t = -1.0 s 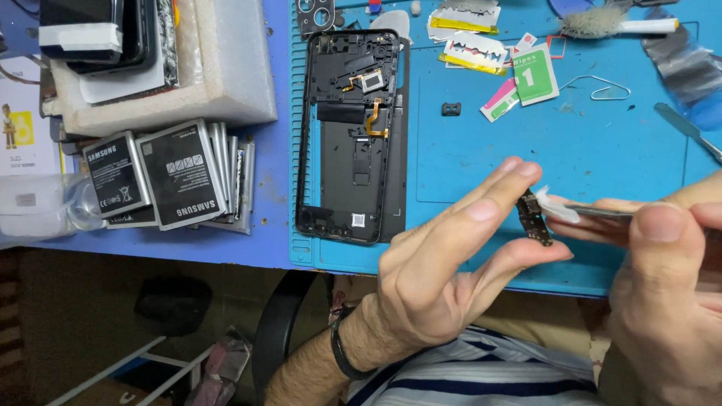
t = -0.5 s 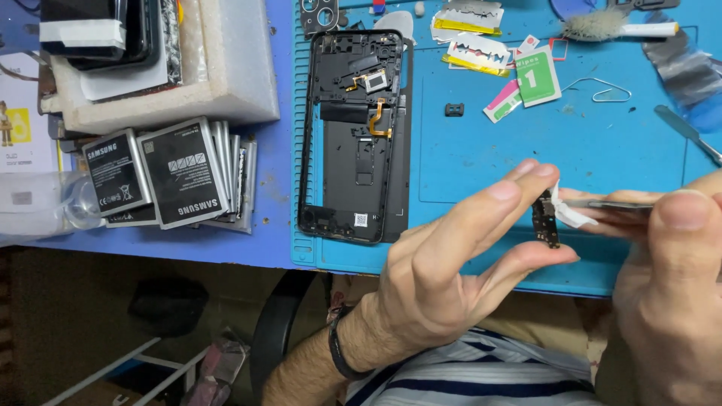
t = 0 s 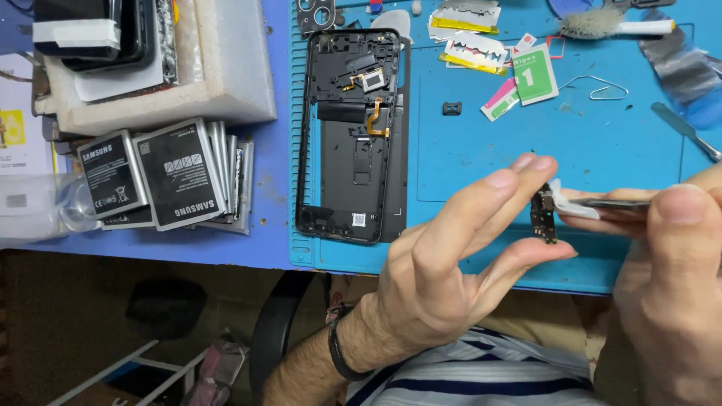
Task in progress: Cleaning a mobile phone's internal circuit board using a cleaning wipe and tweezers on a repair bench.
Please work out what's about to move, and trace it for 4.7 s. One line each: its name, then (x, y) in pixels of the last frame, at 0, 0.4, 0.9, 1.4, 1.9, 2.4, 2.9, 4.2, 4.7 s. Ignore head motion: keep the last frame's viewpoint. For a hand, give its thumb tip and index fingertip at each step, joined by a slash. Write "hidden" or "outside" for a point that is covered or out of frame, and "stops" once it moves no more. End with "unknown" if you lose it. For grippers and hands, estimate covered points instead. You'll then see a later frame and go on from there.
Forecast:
small black circuit board: (543, 214) (542, 218) (546, 216) (549, 212) (546, 218) (546, 214) (546, 217) (560, 219) (554, 220)
white cleaning wipe: (570, 205) (566, 209) (572, 204) (571, 199) (568, 207) (566, 201) (565, 202) (575, 219) (582, 220)
metal tweezers: (620, 204) (618, 202) (623, 202) (622, 200) (619, 200) (617, 205) (617, 206) (630, 218) (634, 222)
right hand: (680, 186)/(610, 213) (672, 181)/(655, 228) (667, 188)/(654, 212) (681, 180)/(646, 222) (672, 176)/(626, 213) (676, 179)/(648, 214) (676, 180)/(647, 217) (712, 218)/(620, 224) (718, 225)/(634, 218)

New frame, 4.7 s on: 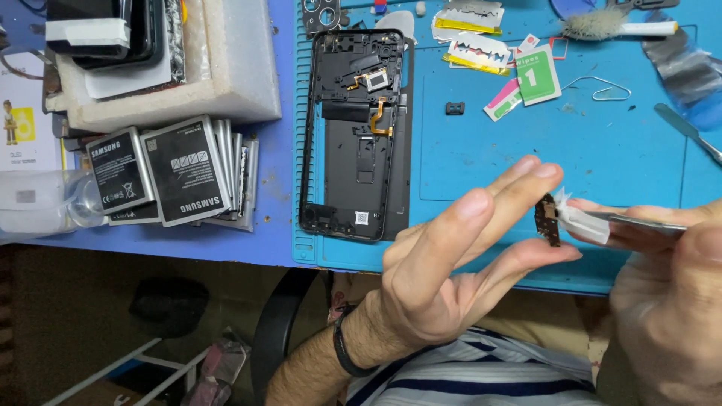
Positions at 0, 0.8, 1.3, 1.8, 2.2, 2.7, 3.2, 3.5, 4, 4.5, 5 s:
white cleaning wipe: (580, 221) (585, 219) (584, 226) (587, 225) (569, 204) (582, 207) (567, 193) (569, 189) (580, 188) (564, 190) (575, 197)
metal tweezers: (632, 223) (635, 230) (635, 225) (639, 229) (619, 219) (631, 209) (619, 206) (619, 200) (631, 194) (617, 203) (629, 200)
left hand: (564, 257)/(487, 192) (565, 254)/(479, 203) (570, 251)/(481, 203) (574, 247)/(495, 200) (562, 235)/(505, 206) (566, 248)/(528, 194) (572, 241)/(491, 194) (572, 238)/(491, 188) (575, 238)/(508, 180) (575, 241)/(491, 186) (587, 246)/(509, 195)
right hand: (714, 227)/(632, 220) (672, 222)/(639, 234) (714, 236)/(638, 220) (714, 237)/(626, 227) (667, 215)/(626, 232) (684, 186)/(592, 212) (672, 183)/(645, 226) (667, 181)/(667, 221) (681, 178)/(626, 209) (671, 177)/(658, 225) (687, 177)/(649, 218)

